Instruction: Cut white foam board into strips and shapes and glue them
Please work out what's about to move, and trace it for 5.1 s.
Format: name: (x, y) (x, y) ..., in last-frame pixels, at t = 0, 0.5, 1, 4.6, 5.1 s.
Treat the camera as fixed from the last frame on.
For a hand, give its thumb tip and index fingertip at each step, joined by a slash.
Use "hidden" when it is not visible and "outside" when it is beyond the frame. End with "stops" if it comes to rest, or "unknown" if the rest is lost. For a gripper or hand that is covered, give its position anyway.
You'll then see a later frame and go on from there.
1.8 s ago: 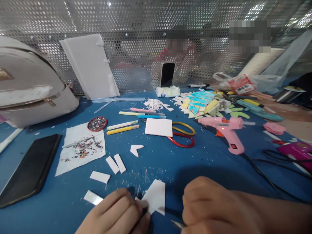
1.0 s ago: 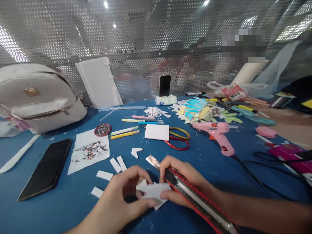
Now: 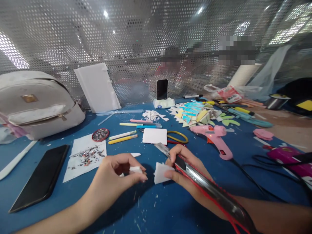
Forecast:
red utility knife: (207, 187) (198, 182) (189, 183) hidden hidden
white foam board piece: (163, 173) (161, 168) (153, 170) hidden hidden
white foam offcut: (136, 171) (150, 111) hidden hidden hidden
left hand: (148, 175)/(142, 175) (155, 110)/(153, 107) (150, 143)/(150, 137) unknown
right hand: (162, 173)/(172, 164) (163, 166)/(166, 159) (160, 173)/(162, 159) unknown

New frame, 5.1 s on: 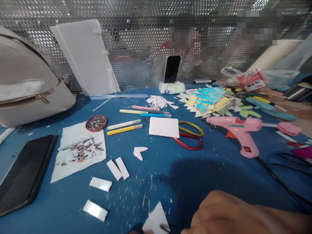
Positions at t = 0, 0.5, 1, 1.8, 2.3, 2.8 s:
small triangular white foam offcut: hidden (177, 214) (177, 214) (144, 227) outside (135, 58)

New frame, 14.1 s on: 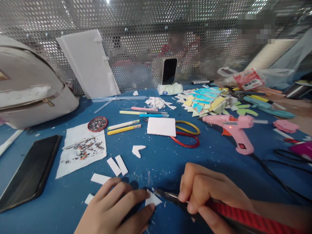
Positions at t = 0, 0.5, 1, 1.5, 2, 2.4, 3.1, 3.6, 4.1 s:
red utility knife: (224, 212) (224, 220) (224, 227) (217, 220) (247, 197) (278, 226) outside outside outside
white foam board piece: (153, 200) (152, 202) (150, 208) (150, 207) (150, 212) stops
left hand: (145, 209)/(154, 206) (146, 208)/(153, 207) (145, 215)/(151, 216) (142, 213)/(151, 215) (151, 195)/(147, 191) (157, 192)/(153, 195) (160, 99)/(156, 97) (154, 104)/(154, 101) (119, 216)/(118, 218)

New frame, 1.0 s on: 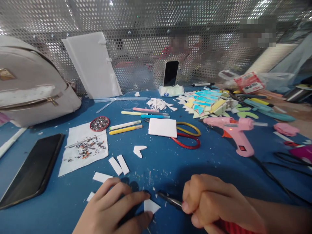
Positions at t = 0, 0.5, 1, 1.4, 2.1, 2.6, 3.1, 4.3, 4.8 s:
red utility knife: (224, 225) (218, 218) (246, 196) (276, 223) outside outside outside outside outside
left hand: (146, 213)/(152, 215) (144, 212)/(152, 213) (153, 194)/(148, 190) (158, 192)/(154, 194) (162, 100)/(158, 98) (156, 105)/(156, 102) (121, 214)/(119, 216) (116, 191)/(113, 197) (135, 180)/(138, 184)
right hand: (205, 223)/(197, 228) (192, 224)/(192, 228) (195, 178)/(195, 192) (213, 201)/(206, 210) outside outside (200, 233)/outside outside (199, 233)/(197, 229)

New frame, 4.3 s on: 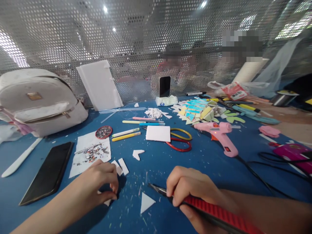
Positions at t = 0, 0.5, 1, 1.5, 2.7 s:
red utility knife: (207, 209) (210, 209) (219, 191) (211, 176) (211, 177)
left hand: (117, 190)/(115, 194) (134, 180)/(136, 183) (143, 180)/(143, 185) (150, 184)/(152, 190) (151, 112)/(151, 115)
right hand: (179, 210)/(177, 208) (178, 209)/(176, 205) (184, 182)/(181, 187) (181, 163)/(179, 170) (179, 164)/(179, 172)

